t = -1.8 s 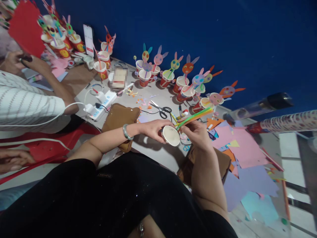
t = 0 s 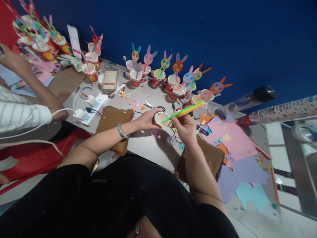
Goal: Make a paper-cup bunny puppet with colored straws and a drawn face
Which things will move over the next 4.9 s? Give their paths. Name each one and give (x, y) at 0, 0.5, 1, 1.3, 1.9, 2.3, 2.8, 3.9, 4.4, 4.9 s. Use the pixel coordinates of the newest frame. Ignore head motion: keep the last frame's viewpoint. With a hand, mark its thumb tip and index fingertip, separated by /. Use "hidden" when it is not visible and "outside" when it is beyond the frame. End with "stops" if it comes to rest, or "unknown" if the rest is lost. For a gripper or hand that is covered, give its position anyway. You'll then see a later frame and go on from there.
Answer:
red paper cup with white inside: (161, 119) (160, 119) (158, 119) (158, 121) stops
bunch of green, yellow and orange straws: (184, 112) (179, 119) (168, 117) (165, 120) (168, 123) (166, 122) stops
left hand: (161, 129)/(163, 115) (162, 129)/(162, 112) (161, 128)/(162, 114) (159, 128)/(161, 116) (159, 129)/(161, 116) (159, 129)/(161, 117) (159, 129)/(162, 117) (159, 132)/(162, 117) (153, 107)/(155, 112) (150, 104)/(148, 103)
right hand: (171, 117)/(173, 118) (167, 117)/(166, 118) (161, 118)/(160, 119) (158, 121)/(155, 121) (158, 120)/(157, 119) (157, 121)/(156, 122) stops

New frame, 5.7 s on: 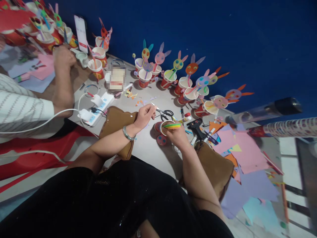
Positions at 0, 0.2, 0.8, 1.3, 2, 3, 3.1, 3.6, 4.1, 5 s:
red paper cup with white inside: (164, 128) (164, 128) (168, 128) (181, 119) (178, 118) (177, 112) stops
bunch of green, yellow and orange straws: (173, 126) (174, 126) (182, 125) (196, 119) (193, 116) (199, 112) (202, 113) (200, 119) (199, 114) (202, 114)
left hand: (158, 105)/(154, 113) (163, 115)/(161, 110) (164, 139)/(173, 122) (174, 127)/(188, 114) (176, 126)/(185, 110) (177, 121)/(184, 106) (178, 120)/(182, 104) (180, 121)/(183, 103) (180, 126)/(184, 109) (177, 122)/(182, 106)
right hand: (163, 127)/(161, 126) (164, 127)/(161, 126) (168, 126)/(167, 127) (177, 118)/(177, 119) (175, 115)/(174, 116) (180, 110)/(178, 109) (182, 109)/(180, 108) (184, 111)/(182, 111) (181, 113)/(181, 111) (184, 111)/(181, 110)

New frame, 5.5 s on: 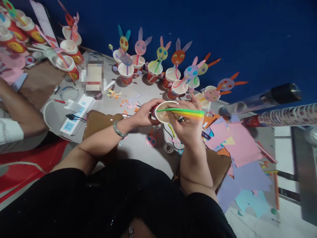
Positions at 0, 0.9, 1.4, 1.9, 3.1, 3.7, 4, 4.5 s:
bunch of green, yellow and orange straws: (184, 112) (177, 115) (178, 115) (173, 117) (172, 113) (181, 118) (172, 118) (176, 119)
left hand: (164, 123)/(166, 104) (166, 128)/(168, 109) (165, 127)/(168, 108) (163, 126)/(167, 111) (164, 124)/(165, 110) (157, 99)/(158, 102) (159, 102)/(160, 107) (161, 101)/(159, 108)
right hand: (167, 111)/(165, 108) (166, 114)/(163, 113) (165, 114)/(163, 114) (164, 117)/(160, 115) (162, 114)/(159, 114) (167, 111)/(164, 110) (164, 111)/(161, 113) (165, 112)/(162, 114)

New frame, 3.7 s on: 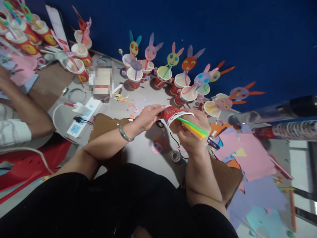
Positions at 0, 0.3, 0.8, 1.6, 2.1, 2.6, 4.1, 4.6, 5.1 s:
bunch of green, yellow and orange straws: (192, 128) (182, 128) (186, 128) (191, 123) (190, 126) (191, 126) (189, 125) (182, 123) (196, 117)
left hand: (167, 106)/(166, 109) (167, 109)/(168, 114) (170, 108)/(167, 115) (168, 107)/(165, 115) (167, 107)/(166, 114) (167, 108)/(164, 116) (167, 109)/(167, 113) (166, 114)/(167, 117) (167, 120)/(170, 112)
right hand: (176, 119)/(173, 118) (174, 119)/(170, 121) (174, 120)/(171, 122) (171, 117)/(171, 117) (173, 118)/(172, 119) (174, 119)/(171, 119) (171, 118)/(169, 119) (172, 119)/(169, 120) (177, 120)/(175, 125)

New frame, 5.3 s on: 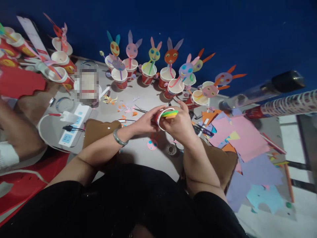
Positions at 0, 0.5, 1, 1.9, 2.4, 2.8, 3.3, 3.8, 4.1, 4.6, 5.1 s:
bunch of green, yellow and orange straws: (170, 114) (174, 117) (175, 118) (173, 122) (175, 114) (173, 118) (176, 116) (180, 115) (180, 115) (170, 120) (175, 119)
left hand: (161, 131)/(167, 107) (164, 130)/(167, 114) (164, 131)/(166, 114) (164, 131)/(166, 114) (158, 118)/(159, 109) (156, 109)/(158, 113) (156, 109)/(156, 112) (159, 107)/(156, 109) (160, 109)/(161, 108) (164, 119)/(167, 108) (162, 118)/(168, 111)
right hand: (164, 117)/(162, 120) (166, 117)/(161, 119) (166, 118)/(163, 120) (166, 120)/(162, 123) (163, 114)/(162, 117) (163, 114)/(161, 118) (164, 114)/(161, 117) (163, 115)/(161, 113) (164, 114)/(166, 114) (161, 118)/(158, 119) (158, 116)/(159, 117)

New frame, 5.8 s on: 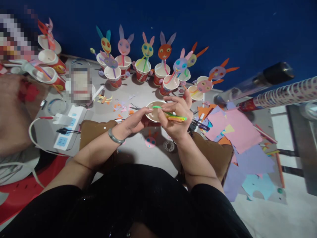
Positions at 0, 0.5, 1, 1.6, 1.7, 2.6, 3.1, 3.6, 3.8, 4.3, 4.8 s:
red paper cup with white inside: (155, 112) (155, 112) (155, 114) (154, 113) (155, 113) (155, 113) (154, 103) (157, 108) (159, 112) (157, 111) (156, 104)
bunch of green, yellow and orange straws: (172, 116) (172, 115) (170, 116) (168, 114) (168, 114) (168, 113) (163, 102) (163, 102) (162, 102) (160, 101) (153, 93)
left hand: (154, 110)/(159, 110) (154, 108)/(160, 109) (155, 109)/(161, 109) (152, 101)/(160, 108) (152, 101)/(160, 108) (155, 104)/(161, 108) (145, 96)/(152, 97) (152, 102)/(154, 105) (154, 104)/(157, 107) (153, 102)/(158, 104) (144, 94)/(154, 97)
right hand: (158, 107)/(159, 111) (157, 109)/(158, 111) (155, 111)/(156, 112) (156, 110)/(160, 112) (156, 110)/(160, 114) (154, 109)/(156, 112) (157, 106)/(166, 95) (161, 103)/(160, 105) (160, 104)/(159, 104) (156, 105)/(157, 102) (149, 117)/(159, 86)

